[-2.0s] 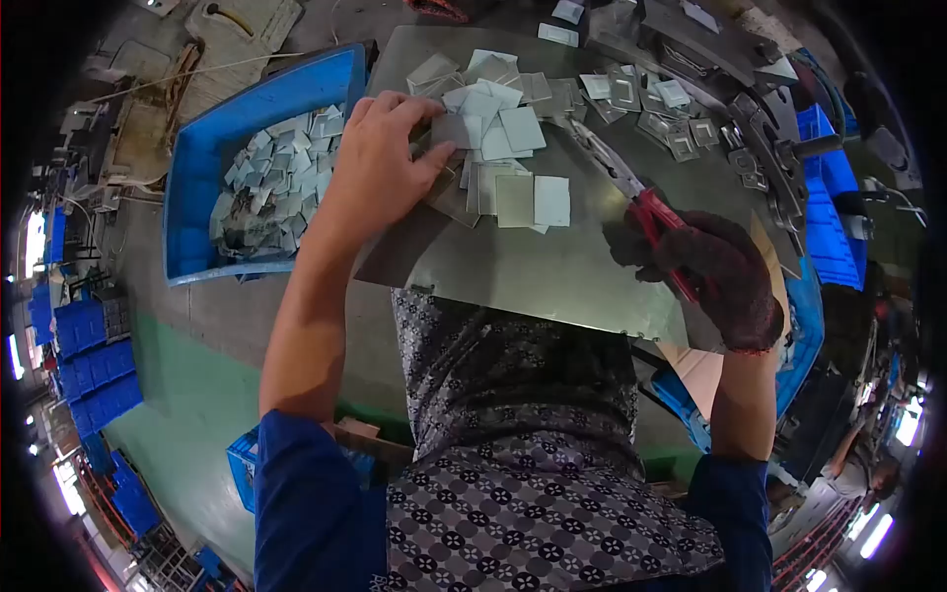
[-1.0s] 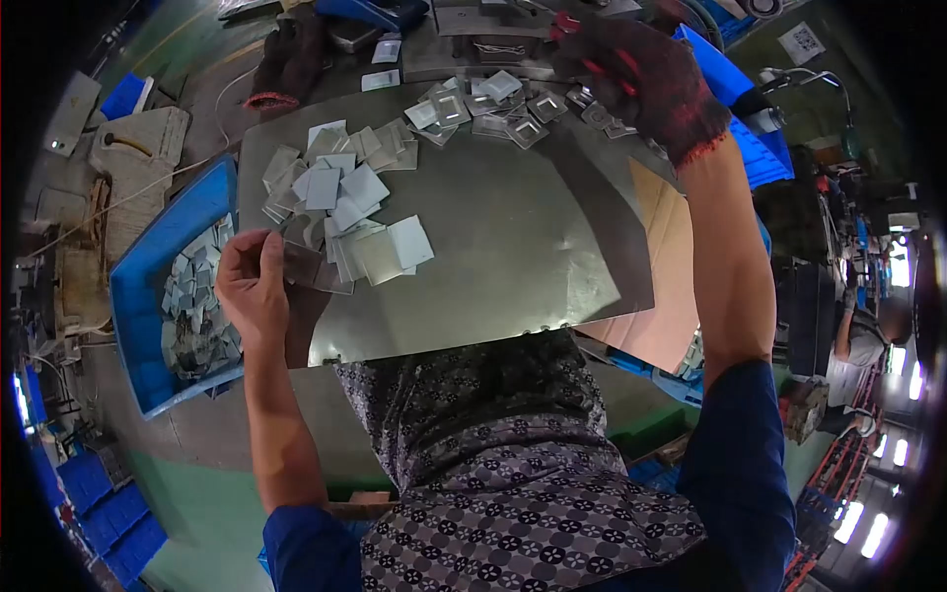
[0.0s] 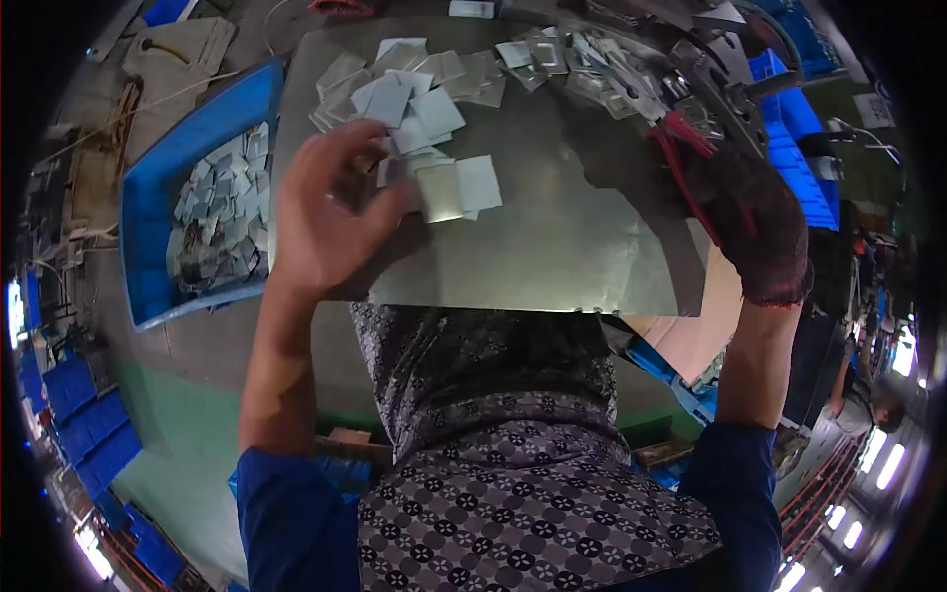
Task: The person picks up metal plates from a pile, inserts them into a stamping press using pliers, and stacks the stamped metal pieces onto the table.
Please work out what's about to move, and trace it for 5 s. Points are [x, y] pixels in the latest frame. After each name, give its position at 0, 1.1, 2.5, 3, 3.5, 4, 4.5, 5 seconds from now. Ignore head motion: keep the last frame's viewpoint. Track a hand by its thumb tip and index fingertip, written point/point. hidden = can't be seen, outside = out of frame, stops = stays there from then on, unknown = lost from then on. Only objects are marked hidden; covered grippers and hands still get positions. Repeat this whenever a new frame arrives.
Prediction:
red-handled pliers: [660, 118] [615, 219] [692, 10] [632, 135] [601, 165] [546, 250] [706, 30] [724, 19]
square metal plate: [436, 112] [458, 116] outside hidden hidden hidden hidden hidden
square metal plate: [440, 192] [440, 192] [440, 192] [440, 192] [420, 168] [415, 166] outside outside
left hand: [399, 188]/[379, 131] [450, 104]/[443, 106] [332, 155]/[322, 148] [416, 210]/[401, 137] [415, 199]/[422, 148] [382, 184]/[382, 172] [339, 165]/[328, 152] [340, 161]/[329, 153]
right hand: [716, 185]/[705, 166] [661, 293]/[648, 256] [714, 52]/[691, 48] [654, 208]/[628, 186] [629, 232]/[592, 201] [612, 322]/[564, 270] [745, 70]/[716, 55] [764, 47]/[734, 67]

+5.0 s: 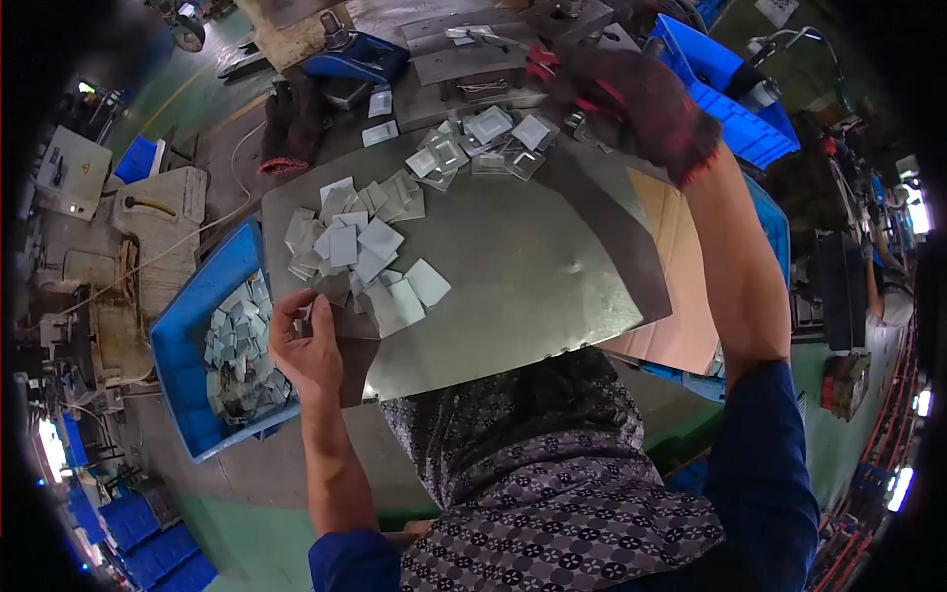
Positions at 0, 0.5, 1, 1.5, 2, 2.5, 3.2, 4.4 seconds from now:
red-handled pliers: [534, 55] [532, 50] [528, 54] [535, 161] [488, 251] [465, 335] [537, 72] [503, 250]
square metal plate: hidden hidden hidden hidden [372, 312] [367, 307] [462, 54] hidden
left hand: [321, 300]/[312, 296] [318, 298]/[310, 292] [318, 299]/[310, 293] [331, 303]/[310, 288] [377, 324]/[367, 292] [358, 323]/[354, 316] [320, 311]/[304, 298] [386, 339]/[365, 311]
right hand: [577, 54]/[567, 91] [576, 53]/[556, 75] [557, 55]/[545, 80] [578, 233]/[558, 204] [540, 289]/[508, 275] [529, 363]/[491, 339] [584, 92]/[567, 96] [468, 248]/[464, 237]

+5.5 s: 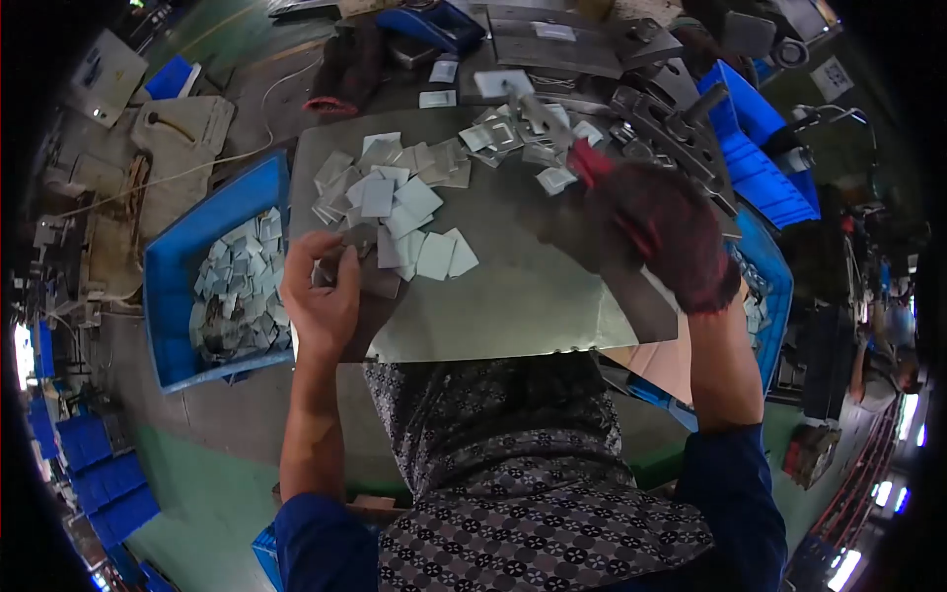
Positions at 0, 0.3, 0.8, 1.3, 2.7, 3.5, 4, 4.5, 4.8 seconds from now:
red-handled pliers: [574, 149] [607, 66] [603, 62] [550, 210] [606, 63] [613, 80] [560, 212] [514, 279] [487, 278]
square metal plate: [502, 83] [562, 33] [558, 26] [537, 33] hidden hidden hidden hidden hidden
square metal plate: [377, 197] [377, 197] [377, 197] [377, 197] [556, 31] [557, 32] hidden hidden hidden
square metal plate: hidden hidden hidden [419, 203] [419, 203] [419, 203] [421, 201] [391, 203] [384, 224]
left hand: [348, 253]/[337, 240] [350, 251]/[338, 243] [349, 250]/[338, 241] [361, 245]/[344, 221] [323, 241]/[316, 234] [321, 240]/[315, 233] [419, 219]/[412, 179] [378, 209]/[366, 200] [384, 217]/[371, 213]
right hand: [615, 194]/[598, 180] [641, 116]/[622, 102] [621, 95]/[608, 95] [595, 252]/[567, 235] [632, 114]/[617, 101] [635, 119]/[634, 107] [611, 242]/[582, 236] [570, 312]/[538, 294] [537, 326]/[513, 306]

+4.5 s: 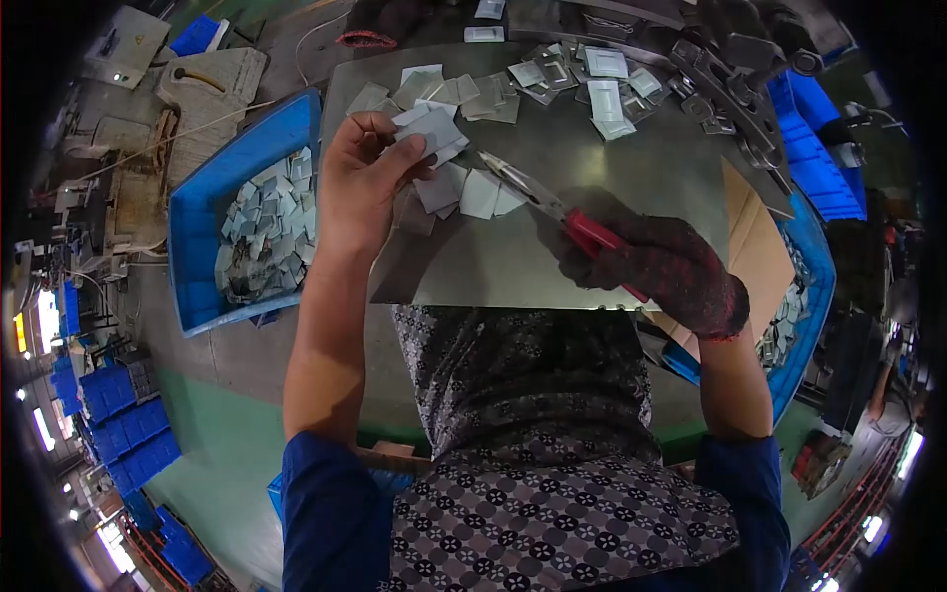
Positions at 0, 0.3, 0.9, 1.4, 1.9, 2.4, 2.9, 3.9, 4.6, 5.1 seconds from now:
red-handled pliers: [567, 219] [536, 216] [623, 96] [714, 54] [674, 8] [607, 141] [581, 183] [694, 32] [683, 22] [623, 143]
square metal plate: hidden hidden outside [632, 28] [644, 89] [644, 89] [644, 89] [644, 89] hidden hidden
square metal plate: [431, 133] [422, 153] [531, 10] outside outside outside hidden hidden hidden hidden
square metal plate: hidden hidden [439, 148] [439, 148] [439, 148] [439, 148] [427, 150] outside outside hidden
left hand: [415, 135]/[402, 127] [422, 144]/[408, 141] [349, 156]/[337, 150] [352, 169]/[339, 159] [350, 169]/[339, 159] [411, 167]/[387, 135] [419, 168]/[408, 148] [356, 174]/[346, 164] [357, 175]/[347, 167] [489, 207]/[495, 154]
right hand: [627, 263]/[591, 239] [589, 275]/[562, 250] [672, 150]/[646, 130] [758, 68]/[732, 90] [704, 35]/[688, 35] [637, 203]/[610, 186] [625, 243]/[590, 213] [738, 72]/[711, 65] [713, 69]/[691, 55] [677, 216]/[658, 188]

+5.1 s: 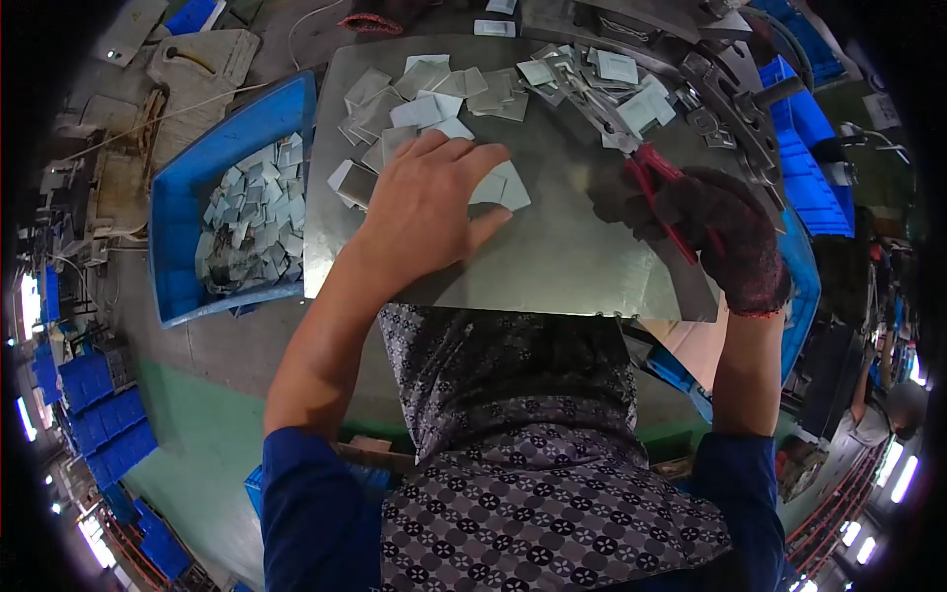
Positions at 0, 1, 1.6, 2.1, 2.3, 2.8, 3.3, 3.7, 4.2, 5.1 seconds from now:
red-handled pliers: [636, 152] [568, 255] [708, 27] [709, 25] [721, 69] [696, 29] [643, 144] [643, 179] [596, 243] [737, 77]
square metal plate: hidden hidden hidden hidden [636, 19] [580, 73] stops
square metal plate: [487, 185] [449, 165] outside outside [651, 4] outside hidden hidden hidden [671, 25]
square metal plate: [513, 188] [513, 188] [513, 188] [513, 188] [513, 188] [513, 188] [513, 188] [514, 184] [496, 150] [667, 6]
left hand: [493, 207]/[505, 153] [446, 150]/[437, 140] [373, 163]/[357, 149] [378, 164]/[361, 152] [372, 164]/[355, 154] [373, 166]/[361, 154] [492, 187]/[498, 134] [504, 197]/[510, 147] [473, 130]/[458, 139] [381, 156]/[361, 142]
right hand: [684, 230]/[668, 200] [632, 294]/[600, 248] [741, 71]/[714, 62] [744, 71]/[725, 64] [757, 130]/[739, 114] [720, 70]/[703, 66] [686, 195]/[660, 190] [695, 237]/[655, 203] [660, 294]/[619, 257] [764, 128]/[751, 107]

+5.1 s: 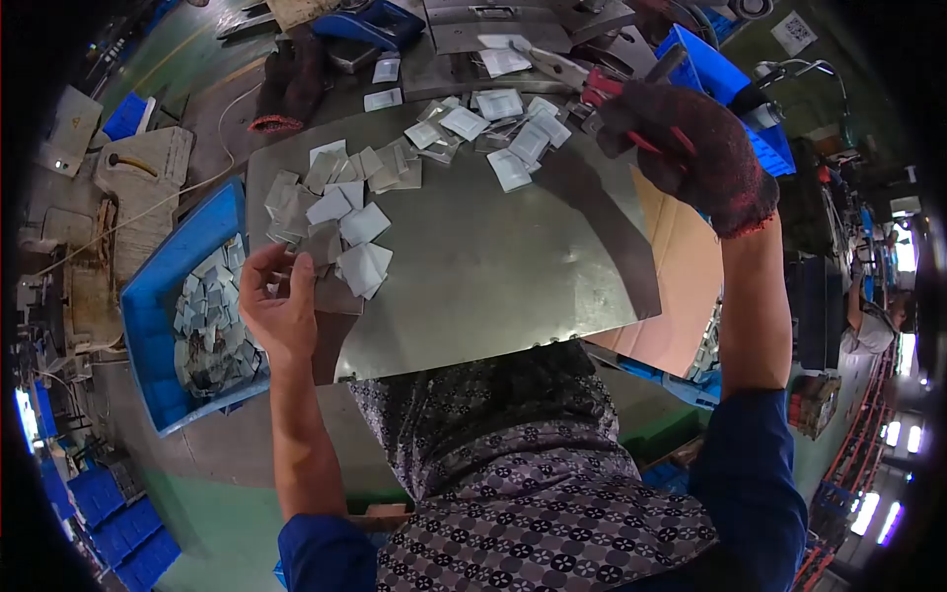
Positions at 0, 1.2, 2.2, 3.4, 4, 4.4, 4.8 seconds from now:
red-handled pliers: [587, 81] [559, 153] [520, 215] [556, 45] [547, 37] [562, 106] [510, 195]
square metal plate: hidden hidden [358, 218] [492, 11] [486, 8] [478, 16] hidden
left hand: [304, 256]/[285, 247] [361, 224]/[340, 192] [341, 192]/[338, 181] [279, 250]/[272, 246] [289, 250]/[281, 246] [293, 252]/[277, 243] [374, 256]/[368, 227]
right hand: [630, 120]/[609, 105] [604, 217]/[579, 180] [562, 264]/[538, 245] [590, 68]/[575, 95] [578, 62]/[564, 61] [594, 180]/[570, 159] [549, 236]/[527, 237]

